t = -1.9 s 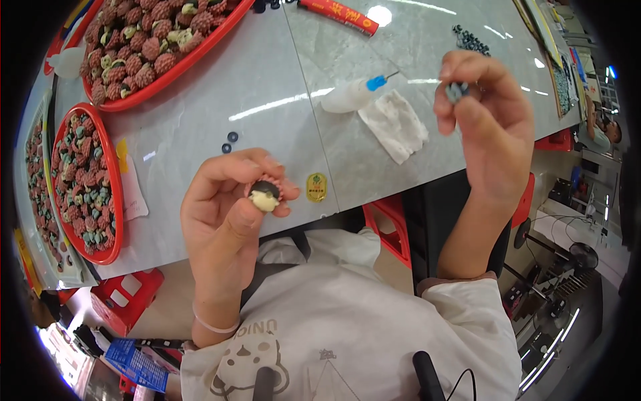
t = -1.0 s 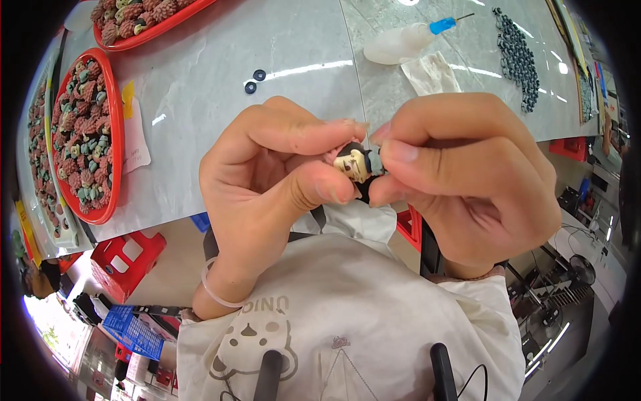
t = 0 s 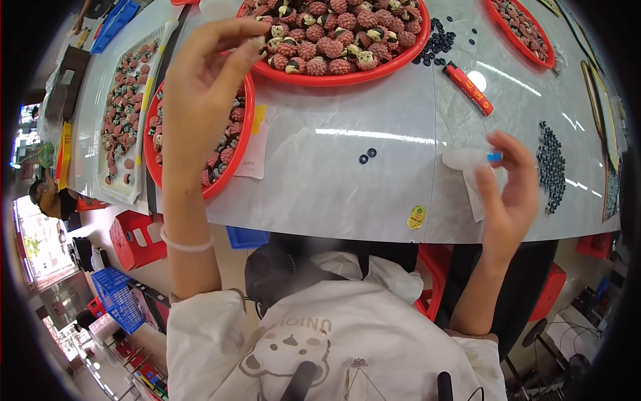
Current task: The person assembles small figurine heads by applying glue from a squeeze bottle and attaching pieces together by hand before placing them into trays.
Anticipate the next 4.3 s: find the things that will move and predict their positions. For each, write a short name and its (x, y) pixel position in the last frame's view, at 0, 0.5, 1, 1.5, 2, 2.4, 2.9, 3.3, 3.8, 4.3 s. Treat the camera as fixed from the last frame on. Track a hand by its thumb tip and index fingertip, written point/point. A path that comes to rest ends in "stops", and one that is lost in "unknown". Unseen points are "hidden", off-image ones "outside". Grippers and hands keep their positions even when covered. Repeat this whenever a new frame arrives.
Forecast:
glue squeeze bottle with blue nozzle: (467, 158) (510, 206) (502, 218) (508, 234) (461, 156) stops
pink and cream figurine head: (260, 46) (398, 196) (410, 211) (407, 206) (398, 207) (405, 206) (409, 212) (427, 223) (424, 223) (425, 228)
blue-gray figurine body: hidden hidden hidden hidden hidden (540, 148) (525, 183) (484, 218) (465, 216) (442, 232)
left hand: (267, 54)/(268, 40) (394, 202)/(402, 175) (407, 218)/(415, 182) (403, 213)/(412, 179) (394, 213)/(394, 188) (400, 211)/(400, 187) (403, 216)/(403, 190) (424, 229)/(427, 195) (425, 230)/(426, 196) (424, 240)/(422, 202)
right hand: (490, 166)/(495, 148) (510, 232)/(519, 174) (529, 236)/(526, 184) (523, 267)/(542, 207) (490, 162)/(498, 144) (544, 156)/(549, 148) (529, 196)/(532, 177) (494, 230)/(490, 199) (479, 229)/(478, 201) (448, 244)/(463, 227)

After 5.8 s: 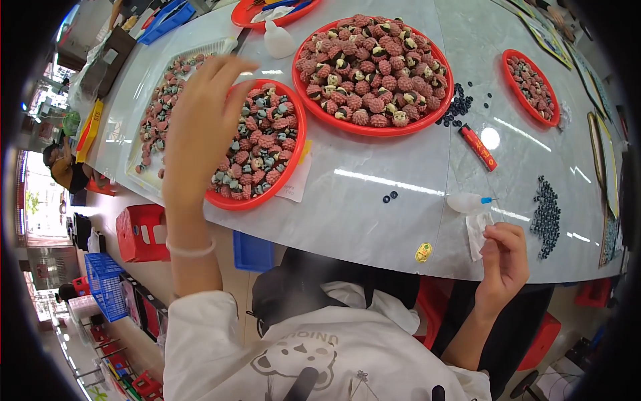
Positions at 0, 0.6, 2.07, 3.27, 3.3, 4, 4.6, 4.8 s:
glue squeeze bottle with blue nozzle: (465, 203) (465, 203) (494, 256) (455, 195) stops
pink and cream figurine head: hidden (381, 78) (422, 233) (431, 240) (431, 242) (430, 256) (292, 144) hidden
blue-gray figurine body: hidden hidden hidden (485, 242) (480, 244) (444, 258) (282, 152) hidden
left hand: (264, 87)/(262, 69) (384, 95)/(384, 77) (421, 239)/(426, 217) (427, 242)/(431, 222) (428, 244)/(432, 224) (431, 263)/(424, 235) (299, 160)/(308, 136) (255, 120)/(266, 103)
right hand: (489, 243)/(491, 232) (486, 215)/(491, 196) (504, 274)/(526, 238) (496, 248)/(495, 231) (493, 250)/(491, 232) (443, 269)/(460, 255) (475, 276)/(480, 243) (491, 251)/(490, 235)

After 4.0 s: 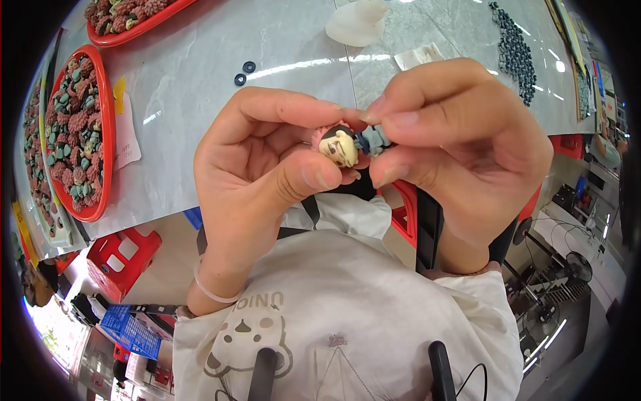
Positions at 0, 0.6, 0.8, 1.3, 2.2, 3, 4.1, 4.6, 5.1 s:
glue squeeze bottle with blue nozzle: (357, 22) (357, 22) (357, 22) (357, 22) (513, 108) (489, 137) (360, 15) stops
pink and cream figurine head: (339, 144) (59, 117) hidden hidden hidden hidden hidden hidden hidden
blue-gray figurine body: (374, 140) (55, 137) hidden hidden hidden hidden hidden hidden hidden
pink and cream figurine head: hidden hidden hidden hidden (296, 130) (313, 132) (313, 128) (340, 142) (340, 146)
blue-gray figurine body: hidden hidden hidden hidden hidden hidden hidden (457, 109) (375, 143)
left hand: (336, 168)/(317, 106) (74, 126)/(71, 89) (47, 119)/(51, 90) unknown
right hand: (381, 161)/(408, 124) (468, 176)/(448, 88) (474, 103)/(458, 72) (473, 57)/(478, 37) (559, 162)/(514, 51) (494, 209)/(531, 75) (509, 43)/(510, 31) (491, 128)/(457, 83) (389, 158)/(410, 125)

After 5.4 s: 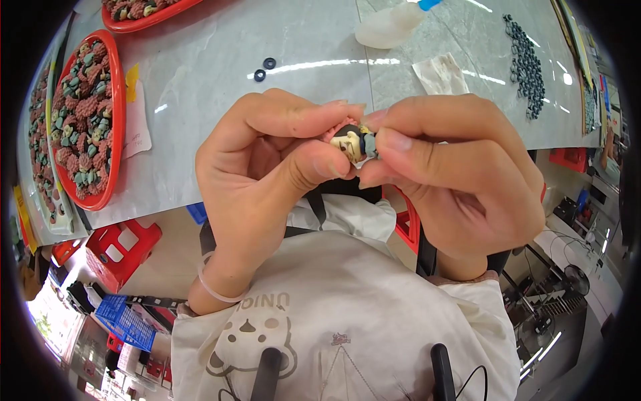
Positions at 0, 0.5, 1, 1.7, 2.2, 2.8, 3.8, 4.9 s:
glue squeeze bottle with blue nozzle: (390, 26) (390, 26) (390, 26) (448, 52) (513, 113) (494, 147) (394, 25) (394, 25)
pink and cream figurine head: hidden hidden hidden (257, 111) (318, 138) (326, 138) (338, 134) (354, 153)
left hand: (347, 174)/(327, 109) (71, 119)/(68, 96) unknown
right hand: (380, 151)/(400, 139) (425, 153)/(424, 94) (453, 95)/(455, 73) (459, 89)/(433, 32) (560, 156)/(517, 58) (519, 209)/(537, 102) (509, 33)/(514, 27) (394, 167)/(427, 142)

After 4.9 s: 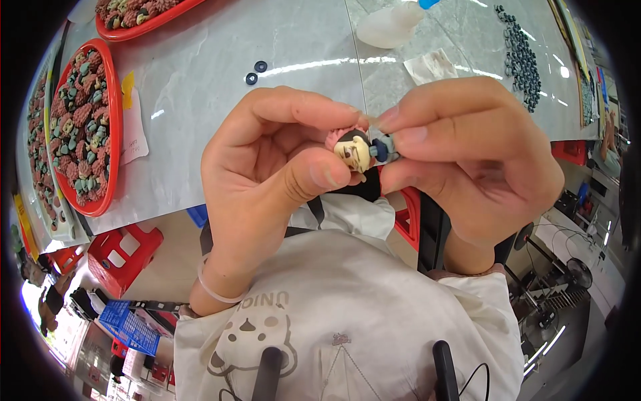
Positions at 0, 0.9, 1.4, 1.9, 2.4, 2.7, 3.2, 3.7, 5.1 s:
glue squeeze bottle with blue nozzle: (390, 25) (390, 25) (390, 25) (390, 25) (390, 25) (390, 25) (318, 19) (429, 26) (377, 20)
pink and cream figurine head: (351, 149) (340, 141) (100, 114) hidden hidden hidden hidden hidden hidden
blue-gray figurine body: (384, 148) (373, 139) (115, 105) hidden hidden hidden hidden hidden hidden
pink and cream figurine head: hidden hidden hidden hidden hidden hidden (219, 146) (234, 126) (236, 122)
left hand: (352, 174)/(331, 107) (331, 156)/(325, 106) (133, 112)/(101, 84) (84, 146)/(71, 119) unknown
right hand: (392, 163)/(423, 137) (355, 197)/(404, 144) (373, 168)/(380, 95) (378, 115)/(376, 93) (461, 64)/(461, 43) (456, 44)/(462, 10) (353, 52)/(345, 7) (491, 83)/(445, 12) (367, 43)/(382, 10)

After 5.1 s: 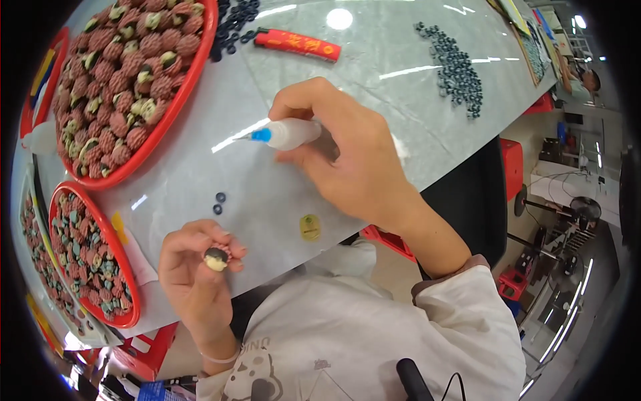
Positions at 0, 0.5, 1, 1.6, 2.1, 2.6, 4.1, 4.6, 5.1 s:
glue squeeze bottle with blue nozzle: (290, 133) (316, 133) (316, 133) (316, 133) (316, 133) (316, 133) (359, 189) (387, 229) (283, 125)
pink and cream figurine head: (216, 258) (221, 254) (234, 273) (254, 295) (241, 278) hidden hidden hidden hidden
blue-gray figurine body: hidden hidden (396, 234) (276, 291) (253, 279) (62, 264) hidden hidden hidden
left hand: (209, 267)/(204, 238) (214, 262)/(208, 236) (222, 285)/(220, 243) (244, 321)/(238, 255) (257, 305)/(238, 259) (62, 257)/(54, 233) (227, 270)/(231, 211) (224, 266)/(233, 214) (225, 260)/(227, 226)
right hand: (293, 146)/(293, 116) (431, 29)/(430, 13) (409, 241)/(398, 200) (287, 301)/(287, 290) (263, 289)/(266, 282) (340, 250)/(343, 203) (420, 259)/(384, 147) (413, 279)/(417, 185) (311, 133)/(310, 96)

